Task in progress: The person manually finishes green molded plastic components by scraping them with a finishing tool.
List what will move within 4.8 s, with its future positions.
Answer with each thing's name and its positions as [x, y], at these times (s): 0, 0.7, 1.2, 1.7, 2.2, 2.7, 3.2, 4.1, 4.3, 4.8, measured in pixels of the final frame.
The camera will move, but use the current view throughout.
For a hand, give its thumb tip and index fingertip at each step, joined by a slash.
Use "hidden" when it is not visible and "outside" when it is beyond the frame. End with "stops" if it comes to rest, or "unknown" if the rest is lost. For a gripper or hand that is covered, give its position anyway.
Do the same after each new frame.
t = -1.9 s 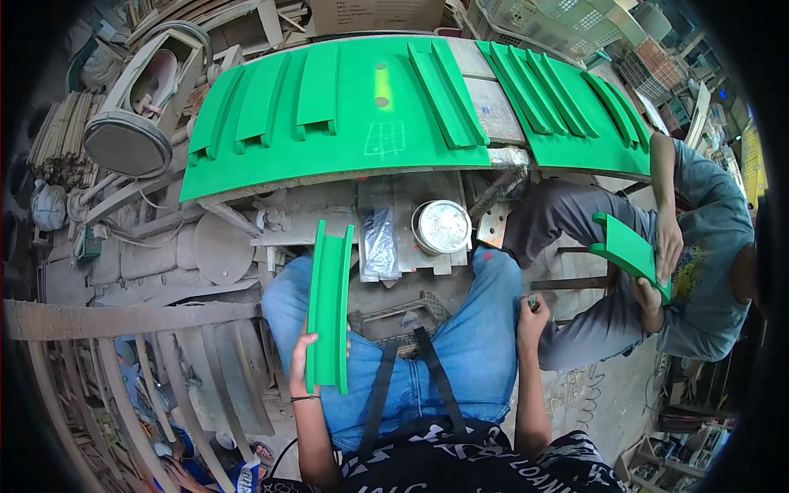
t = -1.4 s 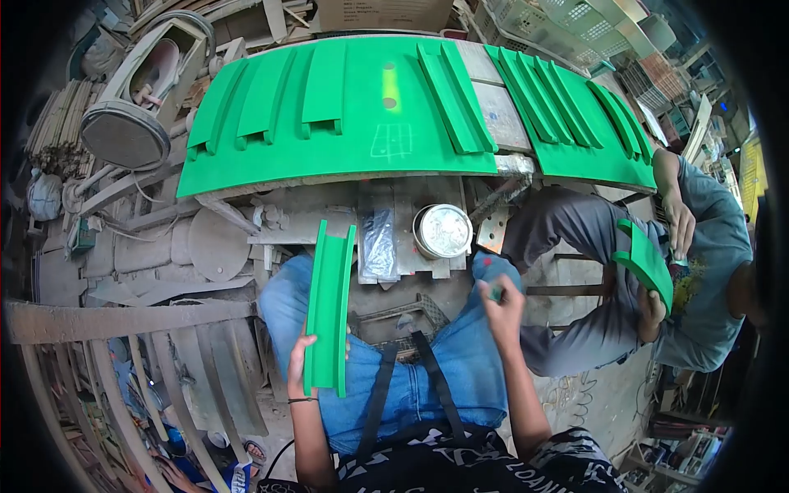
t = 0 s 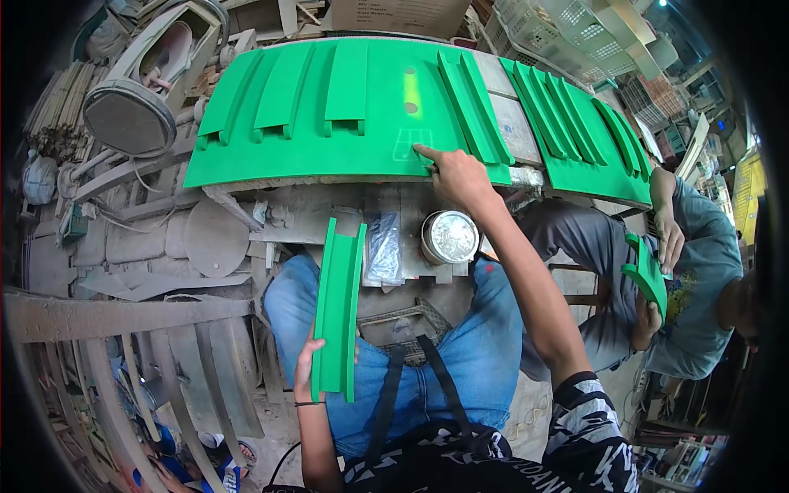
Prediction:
small folded sandpaper piece: [433, 169] [433, 143] [412, 202] [401, 205] [397, 200] [402, 191] [413, 193] [422, 167] [423, 163] [435, 146]
right hand: [432, 168]/[418, 147] [429, 148]/[414, 128] [417, 209]/[410, 152] [410, 207]/[408, 148] [404, 211]/[409, 155] [415, 205]/[410, 154] [417, 205]/[409, 156] [425, 173]/[417, 140] [430, 167]/[422, 138] [442, 158]/[432, 136]

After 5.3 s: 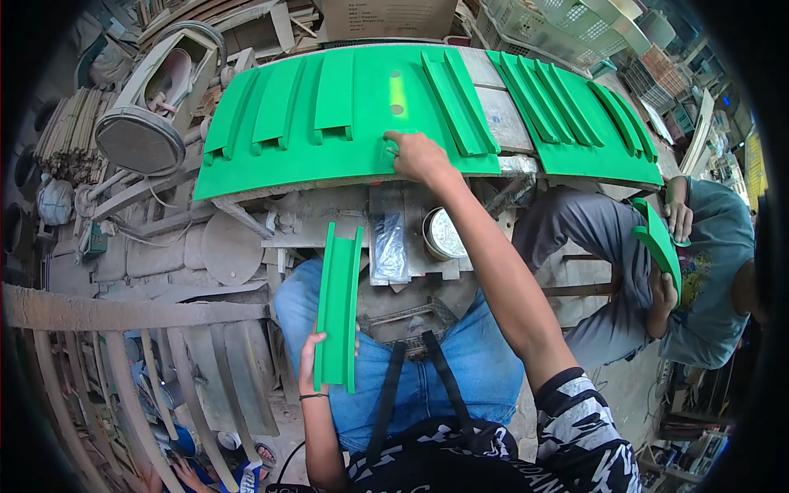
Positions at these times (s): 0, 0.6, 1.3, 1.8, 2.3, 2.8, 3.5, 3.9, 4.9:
small folded sandpaper piece: [392, 150] [426, 145] [395, 187] [403, 178] [401, 179] [415, 174] [408, 166] [420, 145] [417, 158]
right hand: [402, 153]/[389, 133] [426, 151]/[415, 127] [393, 197]/[388, 152] [398, 185]/[397, 147] [400, 189]/[392, 155] [417, 185]/[408, 151] [408, 174]/[405, 141] [421, 157]/[417, 133] [418, 169]/[406, 147]

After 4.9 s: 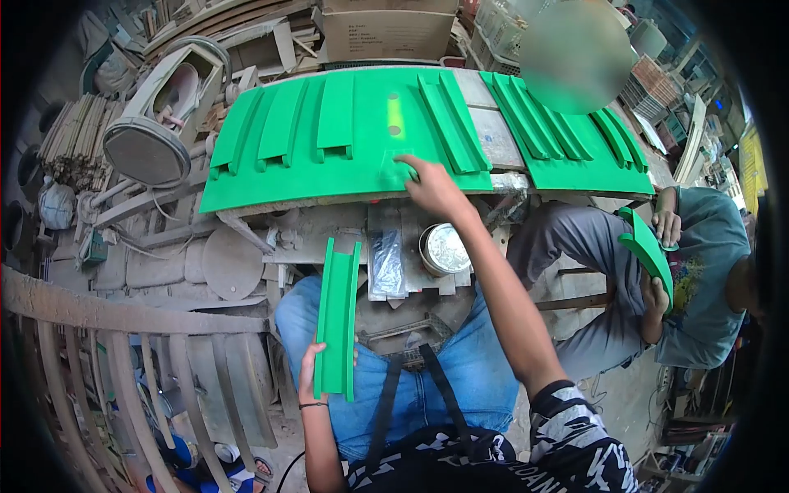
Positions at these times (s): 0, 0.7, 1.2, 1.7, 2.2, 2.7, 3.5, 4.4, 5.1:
green curved plastic channel: [338, 318] [393, 319] [481, 268] [467, 271] [466, 271] [463, 278] [462, 285] [429, 279] [371, 272]
small folded sandpaper piece: [413, 176] [458, 329] [526, 285] [532, 279] [496, 287] [494, 258] [507, 192] [451, 308] [405, 373]
left hand: [322, 342]/[340, 324] [381, 363]/[387, 325] [455, 285]/[482, 267] [437, 282]/[475, 279] [433, 293]/[474, 287] [433, 292]/[477, 288] [432, 296]/[479, 293] [399, 288]/[440, 283] [344, 286]/[392, 277]
right hand: [414, 187]/[403, 166] [455, 340]/[458, 335] [528, 298]/[527, 281] [529, 297]/[538, 269] [511, 303]/[502, 289] [514, 272]/[501, 261] [529, 215]/[517, 193] [475, 316]/[455, 310] [433, 374]/[409, 370]

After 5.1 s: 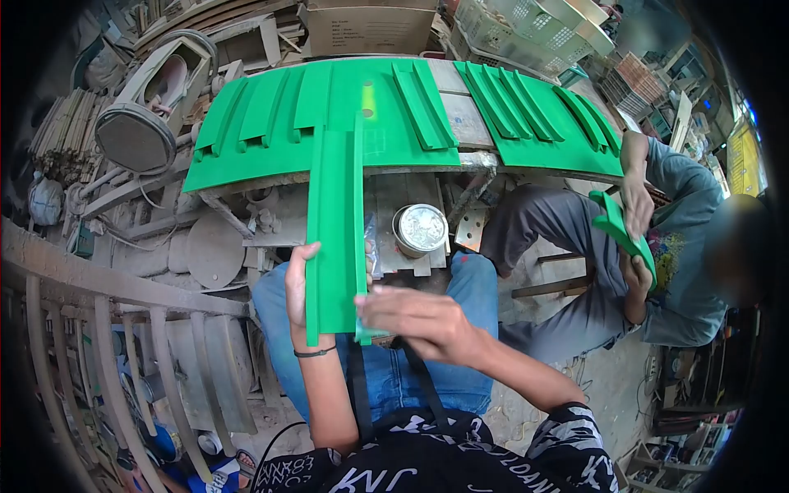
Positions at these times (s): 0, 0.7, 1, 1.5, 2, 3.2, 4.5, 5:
green curved plastic channel: [335, 228] [333, 228] [290, 227] [271, 216] [272, 213] hidden [277, 213] [277, 214]
small folded sandpaper piece: [366, 323] [374, 228] [403, 143] [374, 117] [373, 117] [397, 109] [377, 120] [383, 120]
left hand: [310, 241]/[355, 233] [307, 244]/[346, 229] [270, 248]/[310, 231] [253, 239]/[291, 223] [254, 236]/[290, 222] unknown
right hand: [396, 327]/[369, 318] [417, 233]/[386, 212] [409, 144]/[392, 129] [377, 134]/[360, 127] [375, 135]/[357, 127] [402, 123]/[385, 116] [379, 125]/[368, 119] [387, 124]/[376, 117]

